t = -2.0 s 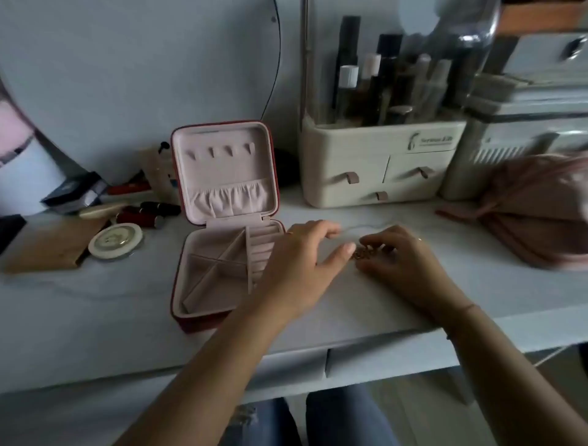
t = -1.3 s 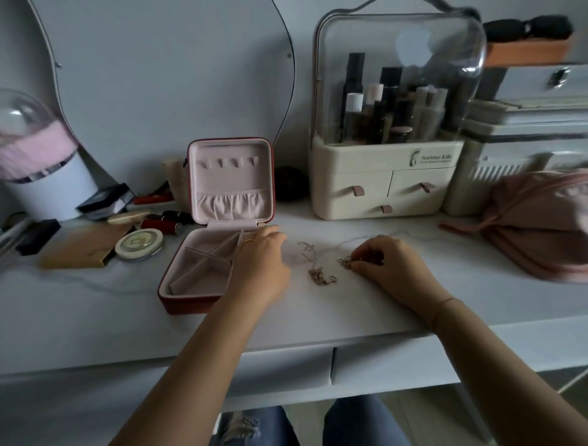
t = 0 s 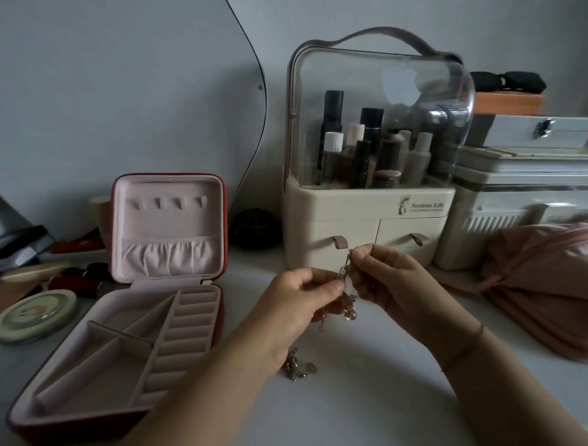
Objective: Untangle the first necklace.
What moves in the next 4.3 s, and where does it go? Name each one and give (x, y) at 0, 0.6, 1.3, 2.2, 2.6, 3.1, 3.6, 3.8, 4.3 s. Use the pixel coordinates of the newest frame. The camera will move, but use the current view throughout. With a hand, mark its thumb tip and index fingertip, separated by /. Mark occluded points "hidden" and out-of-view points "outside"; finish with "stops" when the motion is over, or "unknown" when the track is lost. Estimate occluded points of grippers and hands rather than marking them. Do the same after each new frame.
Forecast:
thin metal chain necklace: (346, 296) (344, 274) (341, 277) (354, 269) (341, 272) (355, 270) (342, 276) (322, 291) (349, 286)
left hand: (343, 280)/(347, 282) (317, 254)/(327, 260) (311, 256)/(319, 266) (348, 251)/(351, 249) (330, 255)/(341, 258) (345, 264)/(359, 260) (354, 253)/(351, 259) (354, 252)/(349, 260) (360, 253)/(359, 280)
right hand: (354, 256)/(349, 265) (357, 270)/(347, 271) (350, 281)/(345, 283) (334, 231)/(337, 246) (349, 237)/(344, 249) (362, 226)/(353, 223) (364, 232)/(351, 231) (351, 262)/(340, 260) (353, 253)/(343, 278)

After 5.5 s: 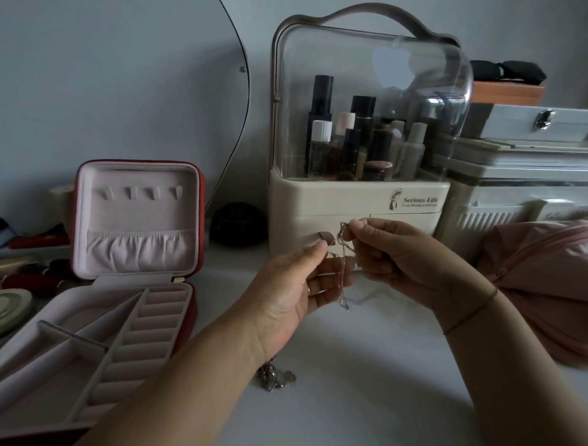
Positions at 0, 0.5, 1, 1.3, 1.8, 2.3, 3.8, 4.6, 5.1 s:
thin metal chain necklace: (343, 262) (346, 245) (340, 255) (340, 258) (346, 270) (334, 267) (335, 245) (341, 284) (327, 279)
left hand: (330, 243)/(343, 247) (346, 262)/(351, 265) (320, 244)/(336, 247) (333, 259)/(332, 256) (352, 265)/(354, 263) (331, 256)/(337, 261) (321, 260)/(329, 261) (347, 266)/(350, 266) (331, 256)/(332, 258)
right hand: (352, 227)/(344, 244) (353, 221)/(344, 242) (347, 235)/(347, 248) (348, 228)/(340, 243) (346, 227)/(347, 247) (353, 227)/(347, 242) (351, 246)/(346, 240) (348, 240)/(334, 229) (335, 268)/(327, 263)

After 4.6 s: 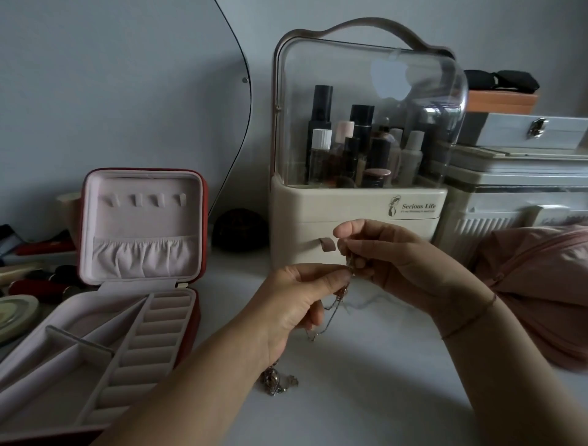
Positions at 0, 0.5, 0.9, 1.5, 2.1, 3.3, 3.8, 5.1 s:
thin metal chain necklace: (342, 290) (328, 285) (329, 284) (333, 282) (338, 260) (344, 264) (340, 284) (334, 254)
left hand: (347, 271)/(350, 272) (332, 261)/(333, 264) (330, 264)/(329, 259) (335, 265)/(336, 254) (306, 260)/(317, 251) (345, 263)/(331, 271) (343, 260)/(344, 258) (297, 230)/(298, 245)
right hand: (349, 246)/(335, 236) (336, 274)/(328, 269) (335, 266)/(331, 267) (341, 258)/(335, 260) (349, 240)/(352, 245) (352, 235)/(346, 243) (345, 247)/(340, 250) (350, 241)/(348, 251)

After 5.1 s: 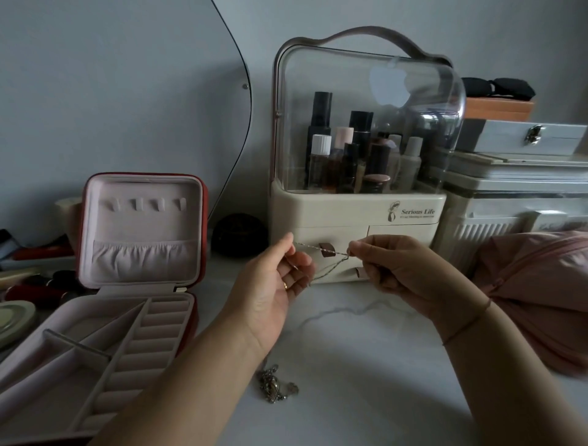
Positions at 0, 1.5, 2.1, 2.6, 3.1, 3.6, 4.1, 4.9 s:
thin metal chain necklace: (334, 259) (327, 286) (328, 289) (337, 288) (326, 267) (331, 262) (341, 268) (324, 289)
left hand: (297, 235)/(298, 251) (327, 253)/(330, 253) (328, 265)/(336, 269) (333, 265)/(341, 273) (308, 242)/(308, 254) (291, 241)/(299, 256) (326, 269)/(326, 284) (327, 254)/(338, 258)
right hand: (350, 246)/(348, 256) (336, 266)/(334, 266) (342, 263)/(339, 264) (340, 253)/(337, 263) (345, 251)/(345, 261) (357, 239)/(360, 251) (358, 231)/(348, 235) (340, 267)/(327, 256)

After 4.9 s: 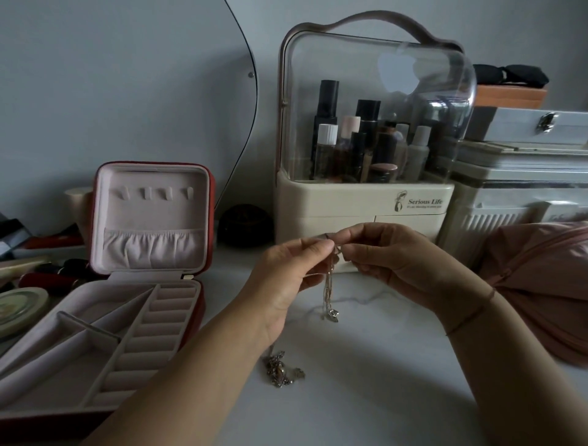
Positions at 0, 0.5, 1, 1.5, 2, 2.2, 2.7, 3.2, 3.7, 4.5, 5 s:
thin metal chain necklace: (330, 278) (346, 280) (336, 290) (338, 278) (341, 276) (337, 276) (333, 283) (333, 269) (339, 279) (332, 276) (333, 270)
left hand: (333, 243)/(344, 247) (347, 259)/(357, 263) (344, 259)/(347, 263) (336, 241)/(345, 257) (336, 239)/(351, 250) (342, 244)/(352, 251) (343, 253)/(349, 255) (331, 240)/(345, 245) (335, 242)/(342, 244) (335, 249)/(337, 245) (331, 246)/(344, 240)
right hand: (346, 255)/(333, 245) (353, 241)/(344, 235) (349, 246)/(339, 241) (345, 251)/(338, 257) (348, 250)/(341, 254) (343, 247)/(346, 261) (345, 249)/(345, 262) (351, 256)/(343, 258) (346, 246)/(343, 257) (345, 256)/(342, 259) (344, 260)/(343, 261)

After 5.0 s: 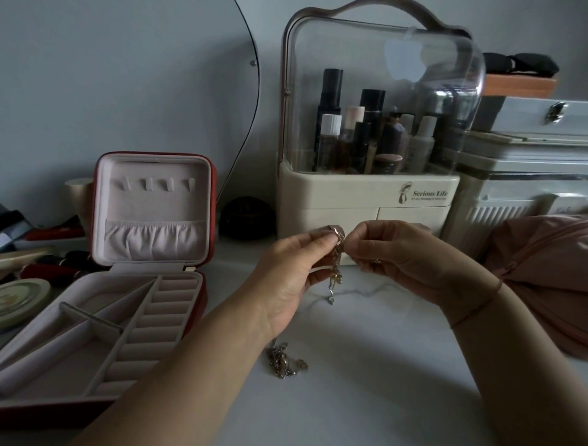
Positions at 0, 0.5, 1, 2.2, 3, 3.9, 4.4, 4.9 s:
thin metal chain necklace: (336, 262) (339, 266) (336, 262) (338, 277) (341, 259) (332, 268) (332, 265) (335, 275)
left hand: (335, 238)/(347, 232) (339, 240)/(351, 242) (331, 230)/(348, 239) (340, 233)/(345, 237) (337, 229)/(342, 236) (336, 240)/(338, 242) (332, 232)/(347, 244) (336, 240)/(344, 258)
right hand: (348, 252)/(346, 253) (350, 244)/(341, 240) (349, 245)/(348, 250) (347, 259)/(333, 261) (343, 251)/(345, 251) (342, 250)/(338, 248) (346, 259)/(335, 251) (344, 251)/(335, 245)

